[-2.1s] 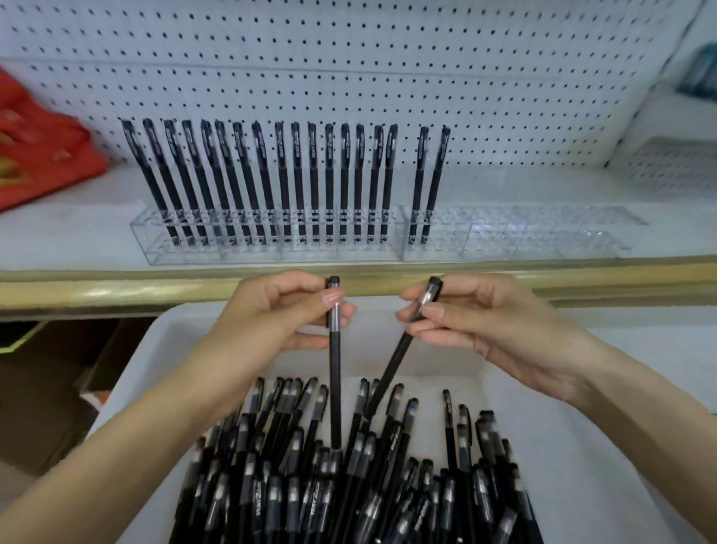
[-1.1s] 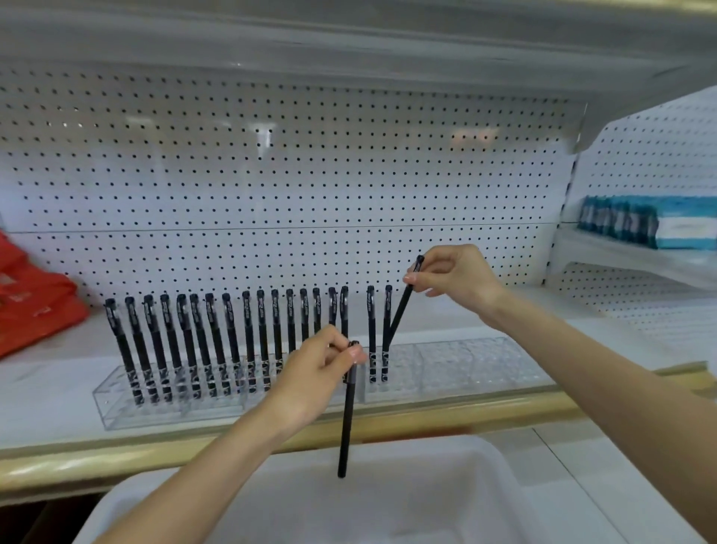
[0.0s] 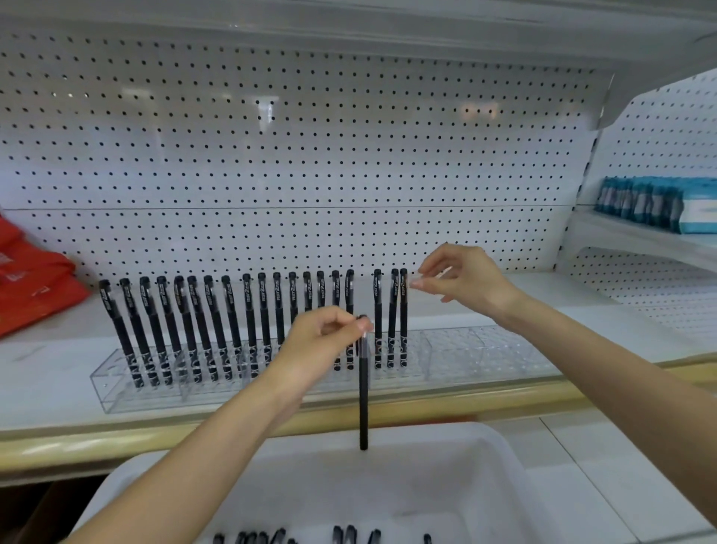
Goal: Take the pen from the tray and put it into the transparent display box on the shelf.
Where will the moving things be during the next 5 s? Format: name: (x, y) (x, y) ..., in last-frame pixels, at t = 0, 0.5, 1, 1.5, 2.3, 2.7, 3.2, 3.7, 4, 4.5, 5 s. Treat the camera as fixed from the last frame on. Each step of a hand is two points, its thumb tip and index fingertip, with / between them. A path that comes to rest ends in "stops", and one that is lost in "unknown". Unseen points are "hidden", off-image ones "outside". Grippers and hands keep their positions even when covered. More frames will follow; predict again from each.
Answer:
black capped pen: (364, 384) (396, 352) (439, 321) (434, 279) (418, 315) stops
left hand: (371, 319)/(374, 332) (407, 285)/(407, 289) (380, 323)/(382, 337) (392, 364)/(384, 341) (389, 371)/(384, 341) (390, 369)/(383, 342) (357, 460)/(362, 406) outside/(307, 513) outside outside outside
right hand: (408, 283)/(420, 276) (387, 336)/(390, 337) (439, 299)/(436, 270) (436, 252)/(438, 243) (413, 299)/(427, 299) (412, 306)/(419, 298) (403, 426)/(399, 384) outside/(359, 518) outside/(347, 541) outside outside

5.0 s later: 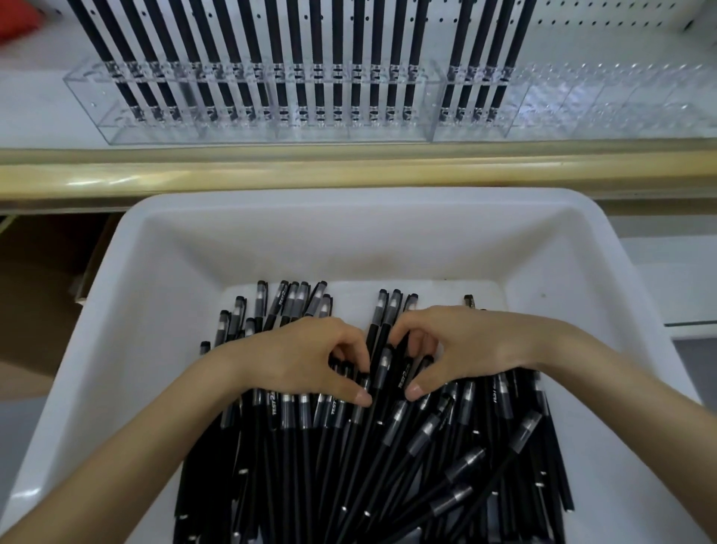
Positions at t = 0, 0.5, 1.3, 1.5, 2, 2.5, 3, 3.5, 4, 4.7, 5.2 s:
black capped pen: hidden hidden (364, 459) (362, 461) (364, 457) (371, 376) (418, 276) outside outside (537, 37) (538, 35)
black capped pen: hidden hidden hidden hidden (331, 454) (362, 416) (381, 289) (521, 98) outside outside outside
left hand: (375, 400)/(376, 372) (367, 412)/(366, 385) (352, 399)/(350, 394) (346, 402)/(351, 394) (345, 414)/(369, 393) (354, 353)/(334, 337) (366, 235)/(363, 233) outside outside outside outside
right hand: (398, 392)/(380, 343) (394, 400)/(376, 356) (379, 417)/(375, 396) (368, 420)/(371, 410) (382, 420)/(379, 411) (379, 345)/(363, 334) (440, 221)/(423, 205) outside outside outside outside

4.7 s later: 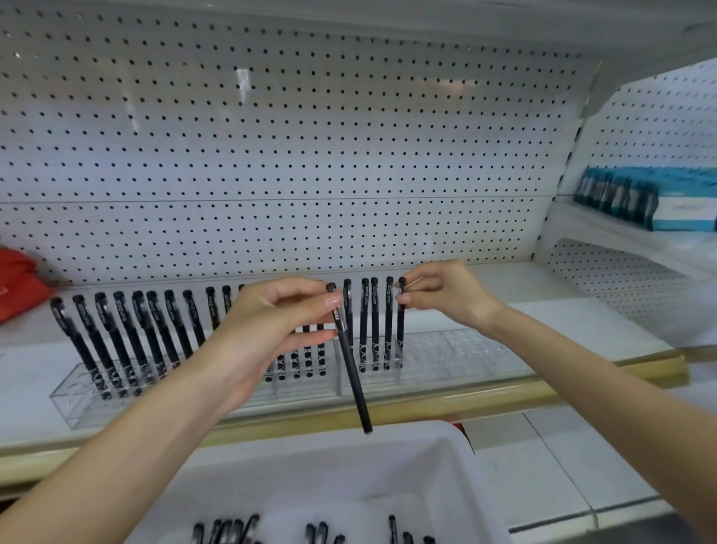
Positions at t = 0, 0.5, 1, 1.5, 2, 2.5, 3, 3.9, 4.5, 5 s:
black capped pen: (350, 359) (368, 354) (401, 365) (446, 285) (418, 317) stops
left hand: (339, 300)/(339, 295) (353, 288)/(353, 287) (394, 286)/(389, 291) (396, 355)/(391, 340) (388, 383)/(382, 345) (389, 389)/(384, 349) (385, 424)/(380, 370) outside/(285, 535) outside outside
right hand: (400, 302)/(400, 290) (420, 274)/(417, 278) (379, 316)/(377, 326) (453, 264)/(466, 261) (415, 306)/(432, 298) (413, 313)/(418, 300) (421, 366)/(418, 326) outside/(326, 533) outside outside

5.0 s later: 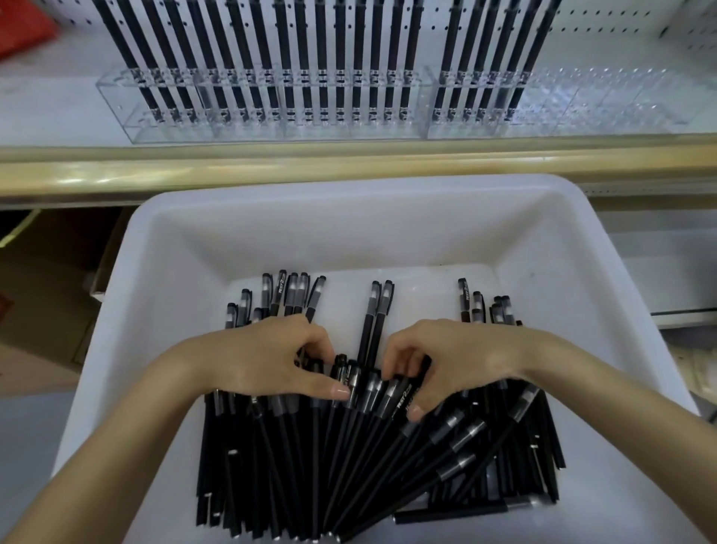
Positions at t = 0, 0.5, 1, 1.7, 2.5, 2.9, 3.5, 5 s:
black capped pen: hidden (368, 450) (395, 371) (481, 252) outside outside (567, 31) (558, 38)
black capped pen: (315, 432) (315, 435) (340, 402) (386, 321) (487, 155) (525, 69) (529, 57) (610, 50)
left hand: (354, 392)/(345, 365) (341, 400)/(339, 384) (366, 368)/(346, 357) (402, 273)/(369, 291) (501, 71)/(497, 89) outside outside outside
right hand: (401, 414)/(379, 377) (386, 420)/(377, 409) (389, 339)/(391, 343) (488, 234)/(465, 226) outside outside outside outside/(584, 19)

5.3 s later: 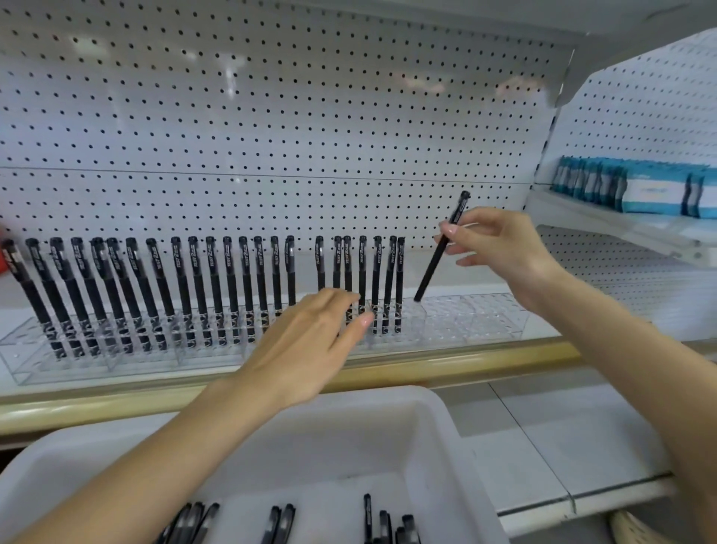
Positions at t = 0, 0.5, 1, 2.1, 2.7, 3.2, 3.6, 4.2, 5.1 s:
black capped pen: (441, 247) (430, 250) (419, 277) (412, 285) (413, 285) (414, 293) stops
left hand: (370, 312)/(362, 285) (372, 339)/(361, 305) (376, 342)/(363, 307) (379, 341)/(365, 307) (379, 341)/(365, 307) (376, 350)/(364, 308) (316, 413)/(322, 351) outside outside
right hand: (443, 225)/(445, 232) (433, 232)/(437, 237) (419, 263)/(424, 266) (397, 286)/(398, 283) (402, 288)/(405, 289) (417, 303)/(427, 278) (354, 406)/(361, 336) outside outside

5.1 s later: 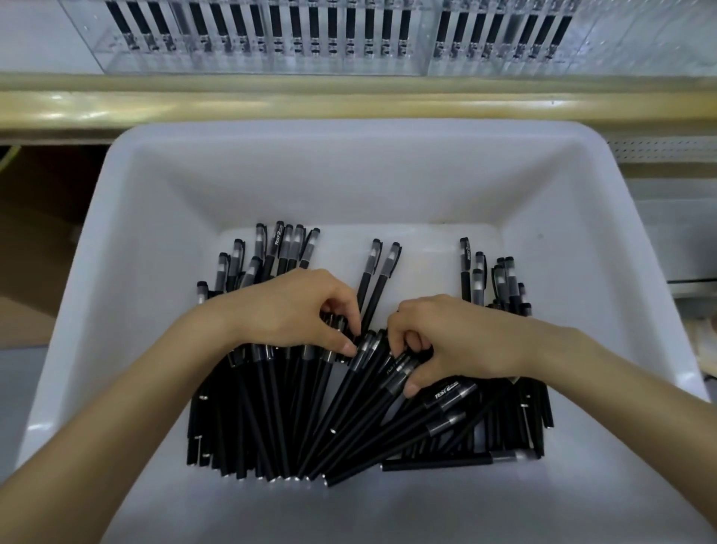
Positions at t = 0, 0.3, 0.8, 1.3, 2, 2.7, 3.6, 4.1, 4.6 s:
black capped pen: (364, 415) (363, 412) (363, 391) (390, 324) (510, 174) outside outside outside outside
black capped pen: hidden hidden (319, 393) (314, 394) (374, 246) outside outside outside outside
left hand: (362, 349)/(368, 336) (353, 349)/(367, 328) (368, 336)/(367, 326) (359, 338)/(349, 326) (410, 194)/(397, 188) outside outside outside outside
right hand: (394, 396)/(390, 357) (391, 389)/(393, 358) (377, 361)/(380, 351) (390, 289)/(389, 289) (530, 146)/(488, 138) outside outside outside outside

